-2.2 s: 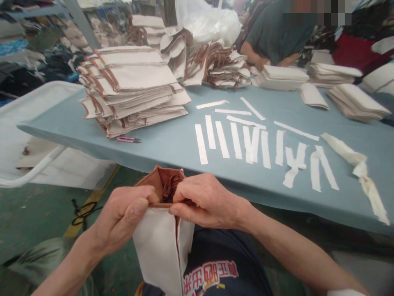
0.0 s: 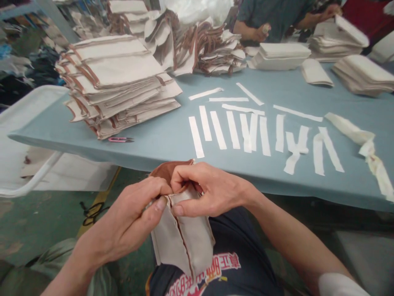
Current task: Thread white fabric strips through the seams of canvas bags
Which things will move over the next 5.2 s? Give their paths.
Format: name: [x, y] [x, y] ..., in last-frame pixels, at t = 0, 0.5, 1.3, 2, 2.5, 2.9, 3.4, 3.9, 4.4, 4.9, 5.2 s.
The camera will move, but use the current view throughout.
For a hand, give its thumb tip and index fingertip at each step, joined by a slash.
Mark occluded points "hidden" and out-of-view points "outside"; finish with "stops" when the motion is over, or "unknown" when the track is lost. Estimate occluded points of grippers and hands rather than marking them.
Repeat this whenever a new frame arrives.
white canvas bag with brown lining: [182, 224] [184, 215] [176, 224] [179, 234] [185, 230] [186, 238] [172, 232] [180, 217] [192, 223] [189, 242] [194, 245]
left hand: [165, 200]/[167, 214] [171, 190]/[168, 209] [166, 199]/[173, 209] [154, 208]/[153, 225] [158, 207]/[167, 206] unknown
right hand: [171, 213]/[182, 196] [169, 203]/[179, 192] [170, 202]/[178, 196] [168, 206]/[176, 209] [176, 209]/[191, 210] [157, 202]/[187, 209] [173, 200]/[178, 211] [178, 201]/[175, 207] [183, 213]/[191, 203] [197, 224]/[203, 215] [182, 228]/[192, 220]

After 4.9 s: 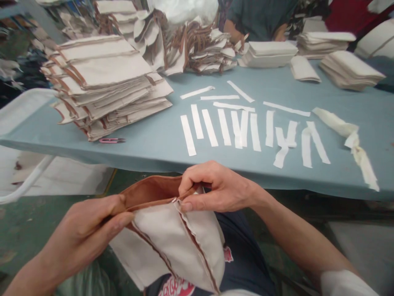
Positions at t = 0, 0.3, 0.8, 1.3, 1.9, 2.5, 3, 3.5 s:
white canvas bag with brown lining: [169, 234] [176, 237] [167, 238] [165, 234] [161, 228] [173, 220] [172, 226] [165, 224]
right hand: [177, 217]/[185, 208] [162, 221]/[174, 213] [148, 214]/[160, 199] [147, 209]/[160, 196] [147, 189]/[162, 195] [154, 197]/[155, 201] [156, 199]/[161, 206] [146, 195]/[155, 202]

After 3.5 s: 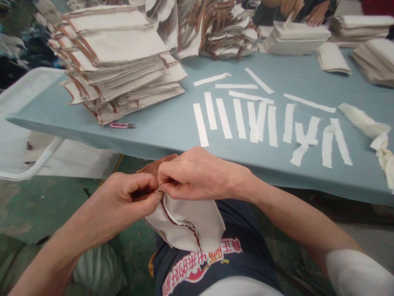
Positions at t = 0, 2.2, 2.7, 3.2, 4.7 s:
white canvas bag with brown lining: [183, 212] [185, 220] [192, 220] [201, 221] [203, 214]
left hand: [158, 195]/[152, 208] [143, 196]/[145, 202] unknown
right hand: [165, 182]/[173, 189] [158, 197]/[167, 196] [167, 208]/[189, 200] [176, 202]/[188, 199] [197, 205]/[203, 203]

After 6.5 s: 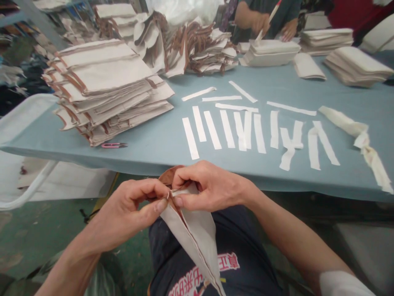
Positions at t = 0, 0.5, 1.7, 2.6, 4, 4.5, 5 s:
white canvas bag with brown lining: [191, 226] [194, 225] [175, 229] [177, 246] [170, 230] [172, 229] [180, 226]
left hand: [169, 200]/[168, 211] [169, 199]/[175, 202] [158, 201]/[156, 215] [154, 212]/[148, 227] unknown
right hand: [174, 205]/[182, 198] [182, 195]/[180, 199] [160, 208]/[176, 207] [163, 222]/[172, 219] [161, 211]/[163, 212] [165, 216]/[170, 216] [182, 212]/[183, 218]

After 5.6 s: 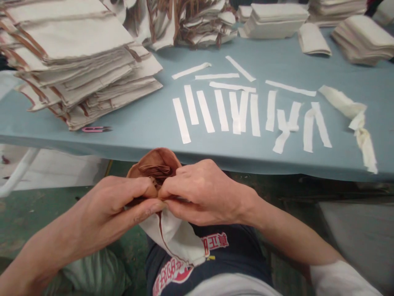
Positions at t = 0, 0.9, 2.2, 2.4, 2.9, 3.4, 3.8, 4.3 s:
white canvas bag with brown lining: [169, 215] [131, 230] [121, 219] [123, 210] [146, 186] [151, 178] [164, 191] [159, 191]
right hand: [167, 201]/[170, 207] [148, 208]/[170, 186] [120, 216]/[136, 196] [135, 213]/[147, 205] [169, 197]/[173, 198] [150, 195]/[169, 192] [166, 216]/[178, 212] [164, 215]/[182, 210]

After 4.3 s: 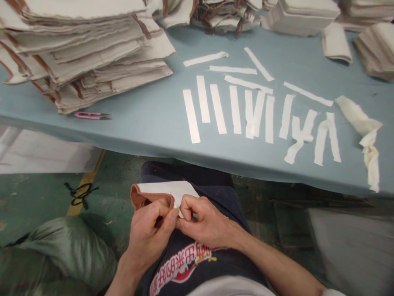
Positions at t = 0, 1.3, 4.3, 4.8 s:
white canvas bag with brown lining: [166, 197] [181, 183] hidden hidden
white fabric strip: [206, 58] [206, 58] [196, 45] [194, 6]
left hand: [172, 207]/[167, 228] [171, 210]/[161, 190] unknown
right hand: [172, 225]/[192, 221] [205, 191]/[214, 193] [185, 66]/[186, 60] [203, 4]/[199, 6]

